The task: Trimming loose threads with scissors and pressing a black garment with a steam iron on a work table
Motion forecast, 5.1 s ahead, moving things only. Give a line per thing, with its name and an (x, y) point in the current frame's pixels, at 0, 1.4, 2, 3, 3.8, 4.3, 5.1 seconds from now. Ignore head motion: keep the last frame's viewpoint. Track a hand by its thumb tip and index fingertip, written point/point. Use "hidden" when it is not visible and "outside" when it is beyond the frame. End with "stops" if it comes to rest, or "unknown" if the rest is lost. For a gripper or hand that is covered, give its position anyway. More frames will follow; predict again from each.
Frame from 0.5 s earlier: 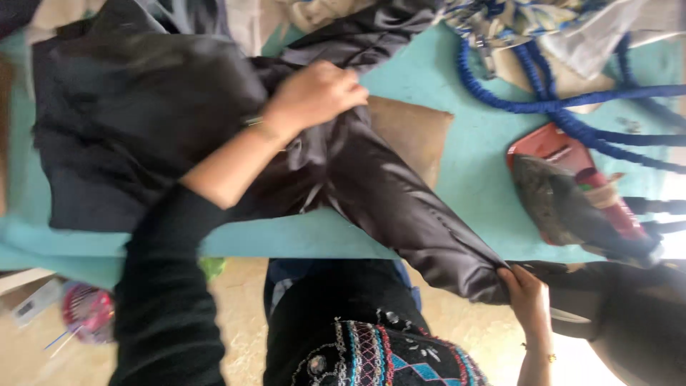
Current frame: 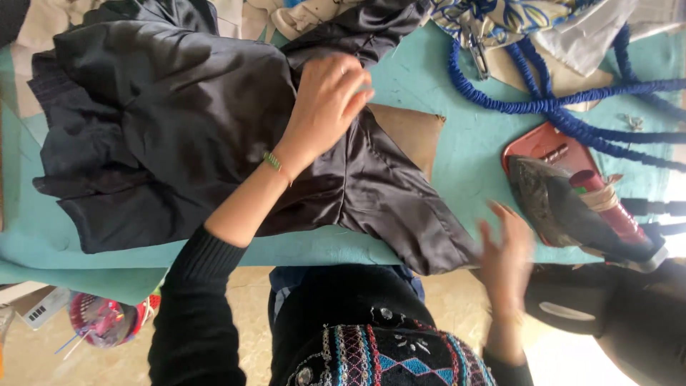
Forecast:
black satin garment: (225, 134) (238, 138) (237, 141) (217, 131) (218, 134) (222, 143) (217, 152)
steam iron with red handle: (579, 209) (579, 209) (574, 213) (379, 181) (360, 151) (359, 156) (559, 237)
left hand: (370, 90)/(361, 86) (352, 151)/(358, 116) (332, 104)/(327, 76) (321, 104)/(336, 90) (310, 97)/(313, 79) (309, 96)/(310, 82) (291, 92)/(291, 79)
right hand: (484, 222)/(489, 205) (411, 270)/(412, 236) (577, 201)/(587, 180) (375, 166)/(400, 167) (354, 139)/(380, 138) (349, 141)/(381, 140) (594, 211)/(595, 204)

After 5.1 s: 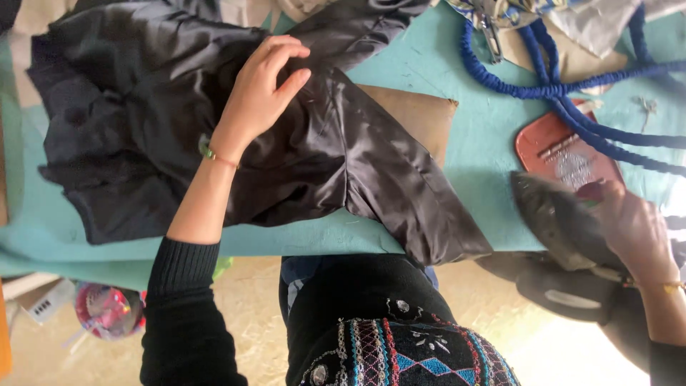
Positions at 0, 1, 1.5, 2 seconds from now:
black satin garment: (230, 134) (206, 138) (129, 132) (188, 123)
steam iron with red handle: (573, 220) hidden hidden (459, 254)
left hand: (305, 71)/(305, 57) (32, 179)/(29, 191) (36, 215)/(50, 205) (290, 274)/(293, 272)
right hand: (612, 193)/(613, 185) (532, 164)/(535, 174) (325, 83)/(312, 69) (257, 220)/(259, 190)

